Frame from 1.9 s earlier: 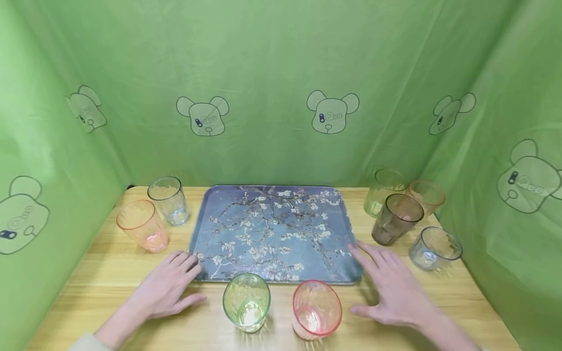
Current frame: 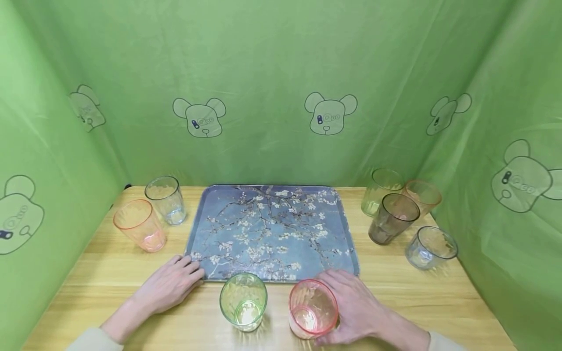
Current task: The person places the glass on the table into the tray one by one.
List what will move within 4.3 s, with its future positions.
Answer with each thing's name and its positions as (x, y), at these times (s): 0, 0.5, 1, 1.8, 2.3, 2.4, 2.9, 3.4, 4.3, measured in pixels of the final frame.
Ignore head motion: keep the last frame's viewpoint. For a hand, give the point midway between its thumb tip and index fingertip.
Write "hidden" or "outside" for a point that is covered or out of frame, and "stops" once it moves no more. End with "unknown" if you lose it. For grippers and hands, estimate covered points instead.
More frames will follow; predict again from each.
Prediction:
pink transparent glass: (313, 309) (311, 309) (309, 307) (312, 292) (314, 272) (313, 269) (305, 251) (300, 231) (284, 202)
right hand: (323, 310) (320, 310) (321, 309) (331, 297) (332, 277) (331, 273) (324, 255) (317, 235) (299, 208)

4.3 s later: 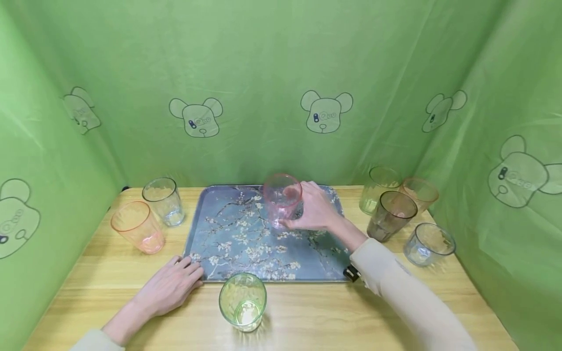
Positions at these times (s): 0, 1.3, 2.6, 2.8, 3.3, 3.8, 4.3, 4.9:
pink transparent glass: (282, 202) (251, 184) (255, 188) stops
right hand: (297, 207) (267, 189) (270, 194) (270, 193) (273, 183) (281, 183) (286, 190) (286, 212)

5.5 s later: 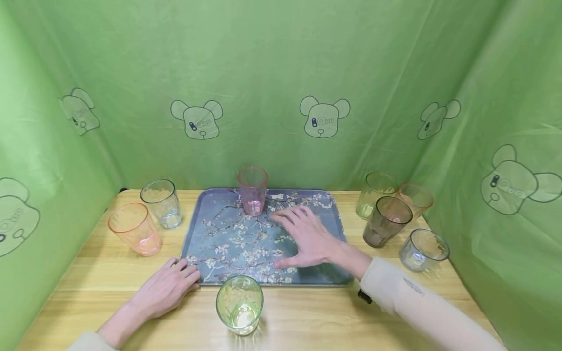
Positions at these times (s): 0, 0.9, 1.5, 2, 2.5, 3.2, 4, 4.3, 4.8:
right hand: (286, 239) (279, 280) (271, 292) (262, 297) (257, 300) (258, 306) (259, 311) stops

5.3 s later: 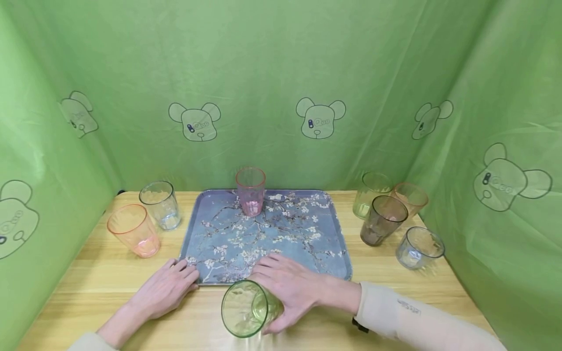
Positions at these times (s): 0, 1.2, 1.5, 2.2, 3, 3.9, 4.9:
green transparent glass: (250, 307) (266, 259) (269, 248) (276, 229) (281, 212) (283, 194) (286, 192)
right hand: (269, 305) (285, 261) (288, 251) (291, 232) (294, 212) (295, 192) (299, 191)

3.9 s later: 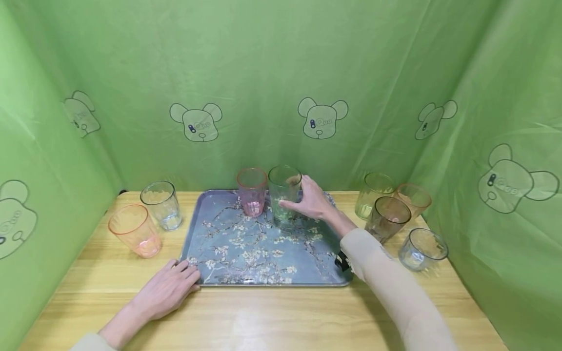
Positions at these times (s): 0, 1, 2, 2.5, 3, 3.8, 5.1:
right hand: (297, 192) (301, 191) (303, 191) (304, 192) (307, 190) (317, 182) (350, 197)

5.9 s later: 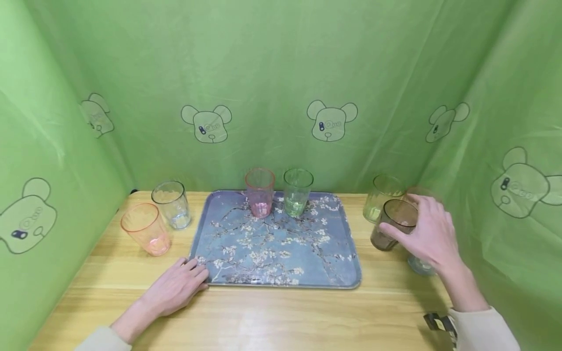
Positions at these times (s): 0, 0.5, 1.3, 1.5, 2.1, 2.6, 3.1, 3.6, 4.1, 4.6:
dark brown transparent glass: (395, 223) (395, 223) (395, 223) (395, 223) (397, 224) (393, 222) (384, 220) (381, 219) (381, 217) (372, 210)
right hand: (406, 208) (421, 217) (415, 228) (413, 228) (411, 226) (406, 224) (398, 219) (396, 218) (394, 215) (385, 208)

